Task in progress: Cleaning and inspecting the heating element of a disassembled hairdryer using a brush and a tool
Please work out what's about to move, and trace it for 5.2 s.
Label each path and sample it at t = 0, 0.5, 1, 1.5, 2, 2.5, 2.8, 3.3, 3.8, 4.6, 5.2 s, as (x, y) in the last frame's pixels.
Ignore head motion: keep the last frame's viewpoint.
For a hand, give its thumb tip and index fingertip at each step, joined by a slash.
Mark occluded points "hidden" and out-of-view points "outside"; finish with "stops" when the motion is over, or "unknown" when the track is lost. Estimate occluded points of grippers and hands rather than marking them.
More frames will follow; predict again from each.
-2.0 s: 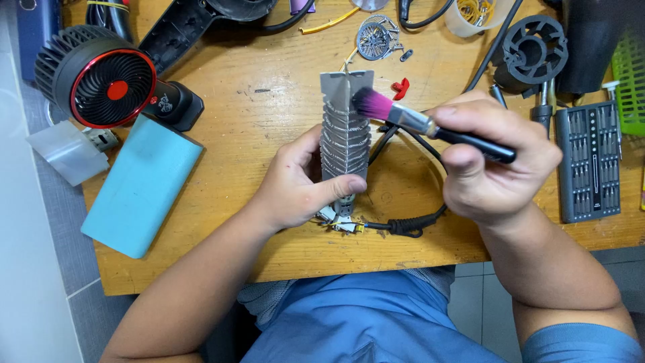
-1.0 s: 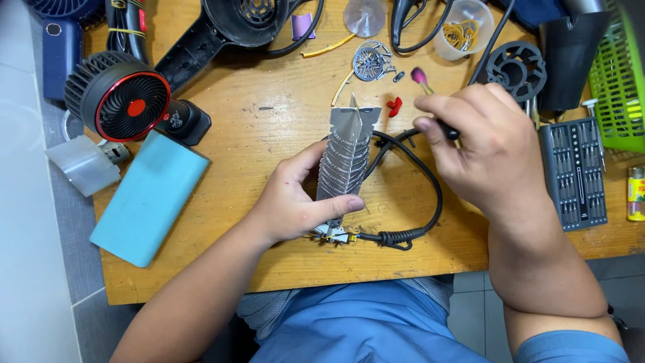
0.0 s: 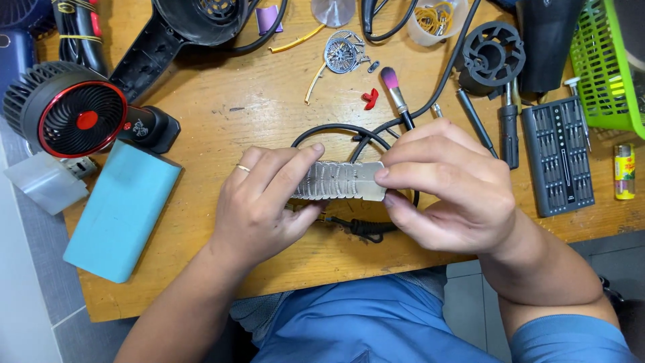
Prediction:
hairdryer heating element with attached motor and cord: (328, 182) (325, 207) (328, 208) (329, 207) (330, 206) (339, 214) (343, 214) (344, 214) (339, 213) (205, 211) (243, 181)
left hand: (314, 192)/(316, 147) (341, 209)/(341, 167) (346, 209)/(344, 167) (344, 203)/(342, 165) (335, 201)/(340, 168) (340, 203)/(354, 174) (353, 214)/(354, 174) (349, 209)/(349, 175) (346, 212)/(344, 175) (232, 229)/(153, 210) (188, 153)/(199, 129)
right hand: (378, 186)/(380, 173) (349, 214)/(340, 204) (354, 214)/(344, 205) (354, 215)/(345, 204) (358, 203)/(357, 186) (352, 198)/(369, 207) (354, 198)/(370, 208) (353, 197)/(371, 208) (353, 196)/(368, 204) (458, 123)/(464, 88) (480, 136)/(483, 110)

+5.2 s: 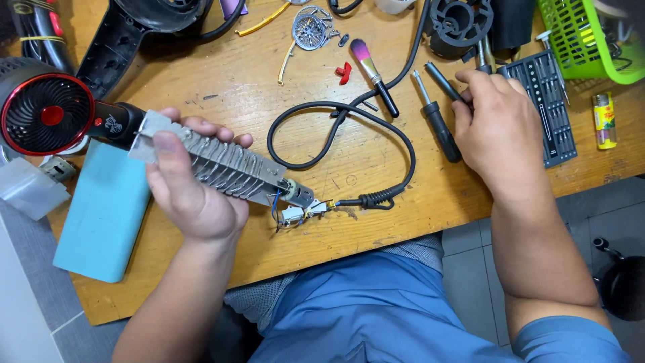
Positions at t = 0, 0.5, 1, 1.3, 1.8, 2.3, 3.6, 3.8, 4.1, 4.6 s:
hairdryer heating element with attached motor and cord: (224, 164) (245, 159) (253, 164) (249, 168) (272, 171) (287, 180) (282, 180) (282, 178) (279, 171) (282, 163)
slim gray precision screwdriver: (445, 86) (434, 67) (408, 64) (477, 39) (406, 86) (380, 118) (382, 105) (404, 57) (384, 78) (382, 103)
small dark screwdriver bit: hidden (380, 134) (317, 121) (392, 82) (318, 106) (309, 152) (370, 62) (378, 51) (368, 36) (368, 36)
left hand: (163, 138)/(175, 116) (198, 121)/(211, 108) (230, 126)/(229, 111) (224, 134)/(227, 117) (256, 147)/(279, 130) (282, 161)/(307, 157) (269, 170)/(302, 158) (265, 166)/(300, 156) (264, 163)/(299, 153) (264, 159)/(297, 152)
right hand: (459, 103)/(459, 77) (436, 77)/(421, 62) (391, 78)/(392, 64) (466, 31)/(463, 32) (390, 94)/(387, 85) (371, 124)/(365, 118) (372, 93)/(360, 91) (393, 58)/(392, 44) (362, 98)/(361, 54) (375, 111)/(392, 100)

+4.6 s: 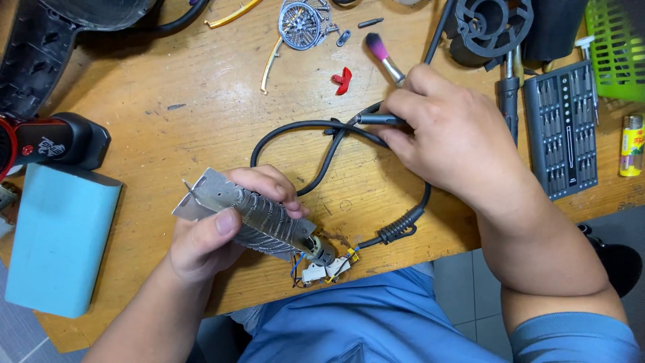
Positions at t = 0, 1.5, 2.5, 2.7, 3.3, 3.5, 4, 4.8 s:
hairdryer heating element with attached motor and cord: (257, 219) (272, 250) (223, 209) (222, 210) (220, 212) (222, 212) (233, 230) (283, 234)
slim gray precision screwdriver: (383, 119) (340, 201) (280, 141) (280, 141) (272, 136) (276, 135) (303, 172) (383, 231)
small silver screwdriver bit: hidden (310, 226) (362, 152) (362, 155) (354, 142) (357, 144) (331, 163) (276, 203)
left hand: (234, 219)/(278, 199) (272, 251)/(320, 208) (192, 197)/(227, 127) (191, 196)/(227, 126) (189, 197)/(220, 126) (193, 196)/(224, 125) (225, 217)/(264, 155) (270, 213)/(308, 176)
right hand: (374, 127)/(394, 115) (321, 228)/(309, 222) (360, 160)/(369, 146) (358, 163)/(368, 149) (356, 150)/(368, 143) (355, 151)/(369, 143) (310, 199)/(294, 159) (345, 241)/(337, 195)

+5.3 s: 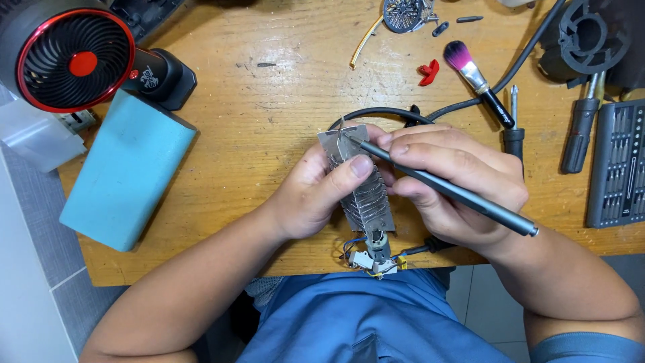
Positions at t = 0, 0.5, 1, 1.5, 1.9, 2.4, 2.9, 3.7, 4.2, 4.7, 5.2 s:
slim gray precision screwdriver: (443, 186) (433, 194) (433, 195) (468, 181) (454, 171) (439, 176) (423, 184) (420, 187) (436, 185) (441, 185) (428, 184)
small silver screwdriver bit: (353, 138) (355, 140) (359, 134) (362, 149) (350, 150) (343, 144) (334, 144) (335, 145) (342, 147) (344, 151) (339, 146)
left hand: (365, 164)/(383, 140) (369, 162)/(390, 157) (370, 162)/(386, 163) (361, 165)/(380, 150) (360, 167)/(381, 154) (372, 160)/(372, 152) (366, 154)/(374, 147) (364, 154)/(374, 147) (372, 162)/(377, 155) (372, 164)/(381, 157) (369, 156)/(378, 149)
right hand: (401, 191)/(395, 153) (370, 176)/(384, 160) (376, 171)/(385, 159) (399, 176)/(410, 155) (394, 170)/(396, 148) (378, 172)/(379, 151) (363, 178)/(373, 156) (361, 181)/(371, 155) (379, 179)/(381, 155) (380, 178)/(382, 156) (371, 179)/(374, 157)

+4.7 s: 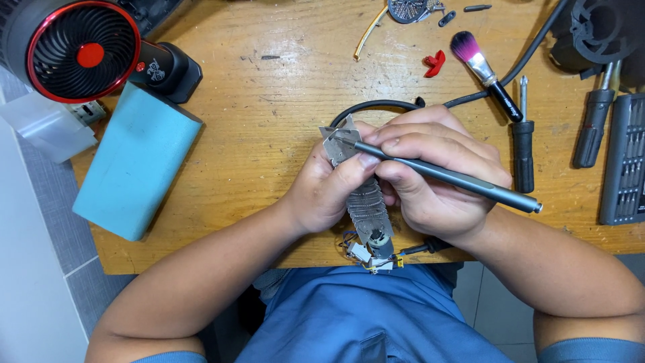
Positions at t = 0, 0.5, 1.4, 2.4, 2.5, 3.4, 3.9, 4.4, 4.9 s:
slim gray precision screwdriver: (443, 175) (431, 175) (435, 171) (467, 171) (470, 168) (463, 184) (474, 175) (469, 171) (462, 176)
small silver screwdriver bit: (346, 141) (340, 136) (342, 134) (360, 132) (362, 133) (367, 135) (367, 137) (364, 137) (362, 134)
left hand: (375, 155)/(384, 150) (372, 148)/(381, 141) (373, 149)/(378, 137) (375, 149)/(365, 149) (377, 150)/(366, 150) (378, 151)/(368, 155) (380, 153)/(369, 156) (378, 151)/(370, 155) (377, 148)/(375, 155)
right hand: (381, 169)/(384, 147) (372, 170)/(376, 148) (379, 166)/(379, 143) (398, 164)/(403, 140) (401, 163)/(405, 139) (402, 175)/(402, 151) (410, 162)/(410, 148) (402, 162)/(405, 146) (400, 168)/(401, 145)

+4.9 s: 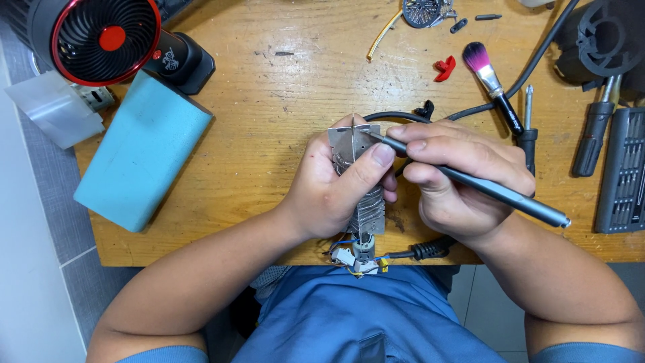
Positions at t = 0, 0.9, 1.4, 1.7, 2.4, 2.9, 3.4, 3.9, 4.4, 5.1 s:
hairdryer heating element with attached motor and cord: (362, 187) (364, 197) (364, 196) (364, 198) (364, 198) (365, 199) (365, 199) (354, 183) stops
slim gray precision screwdriver: (471, 180) (481, 178) (476, 180) (480, 179) (471, 186) (469, 182) (476, 181) (445, 170) (435, 179) (433, 178)
small silver screwdriver bit: (374, 136) (371, 152) (368, 154) (369, 154) (370, 156) (369, 154) (374, 155) (375, 104) (349, 141) (345, 141)
left hand: (388, 150)/(384, 157) (389, 175)/(380, 167) (389, 170)/(380, 169) (391, 172)/(382, 169) (391, 170)/(382, 171) (389, 169)/(386, 171) (389, 175)/(394, 159) (358, 147)/(387, 108) (361, 156)/(373, 98) (367, 156)/(378, 117)
right hand: (411, 171)/(411, 149) (422, 185)/(414, 160) (417, 185)/(409, 161) (418, 182)/(411, 162) (418, 189)/(412, 165) (424, 181)/(410, 161) (428, 186)/(418, 168) (473, 225)/(438, 176) (444, 190)/(426, 154) (450, 185)/(425, 154)

